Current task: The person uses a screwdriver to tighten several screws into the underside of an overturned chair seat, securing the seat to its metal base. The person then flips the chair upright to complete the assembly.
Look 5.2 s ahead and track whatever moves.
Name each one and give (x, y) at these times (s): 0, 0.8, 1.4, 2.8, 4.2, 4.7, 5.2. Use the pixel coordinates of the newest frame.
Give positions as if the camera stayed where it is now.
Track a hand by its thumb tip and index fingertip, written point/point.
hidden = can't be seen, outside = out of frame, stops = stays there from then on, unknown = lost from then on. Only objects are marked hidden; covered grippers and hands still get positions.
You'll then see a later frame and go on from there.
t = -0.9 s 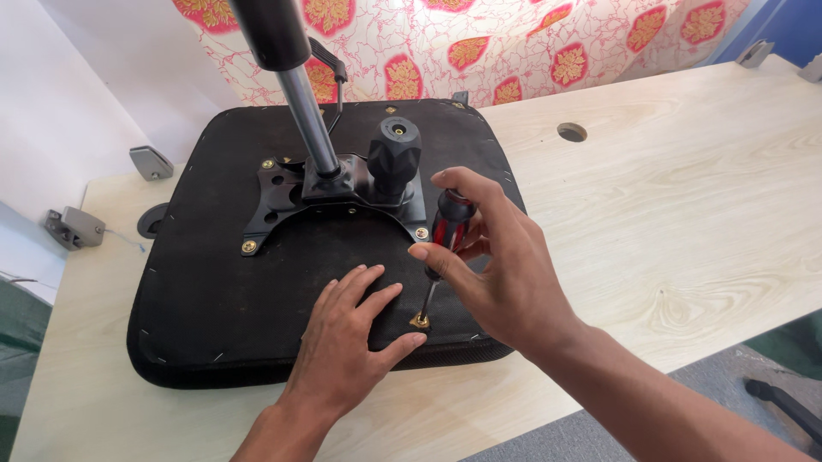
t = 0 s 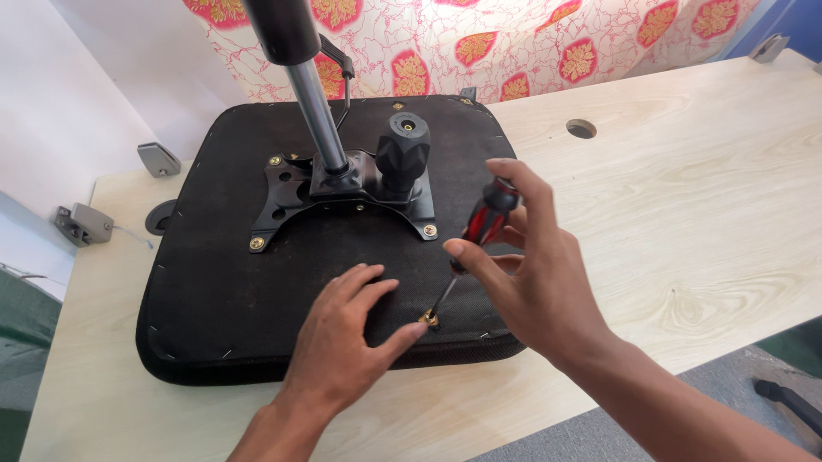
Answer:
red and black screwdriver: (475, 240) (435, 244) (474, 242) (469, 254) stops
black office chair seat with metal base: (339, 226) (339, 226) (339, 226) (350, 227) (341, 236) (349, 246) (338, 259)
left hand: (422, 335)/(392, 284) (415, 358)/(381, 289) (271, 292)/(215, 263) (278, 312)/(192, 291) (250, 358)/(176, 376) (203, 339)/(179, 344) (287, 377)/(267, 398)
right hand: (454, 246)/(497, 164) (416, 270)/(437, 186) (498, 233)/(530, 208) (504, 276)/(540, 233) (525, 240)/(560, 225) (450, 362)/(472, 326) (489, 275)/(500, 255)

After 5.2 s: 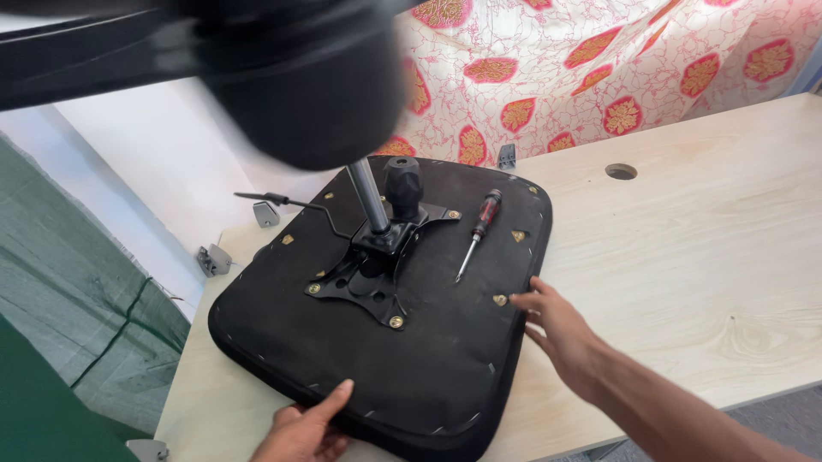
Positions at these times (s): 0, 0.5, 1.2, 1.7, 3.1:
black office chair seat with metal base: (385, 280) (380, 270) (386, 261) (388, 262) (396, 263)
left hand: (346, 386)/(329, 406) (283, 351)/(266, 384) (321, 378)/(280, 422) (265, 347)/(231, 346) (282, 365)/(237, 373)
right hand: (514, 298)/(531, 284) (502, 346)/(539, 331) (534, 306)/(556, 295) (522, 326)/(553, 306) (548, 311)/(572, 298)

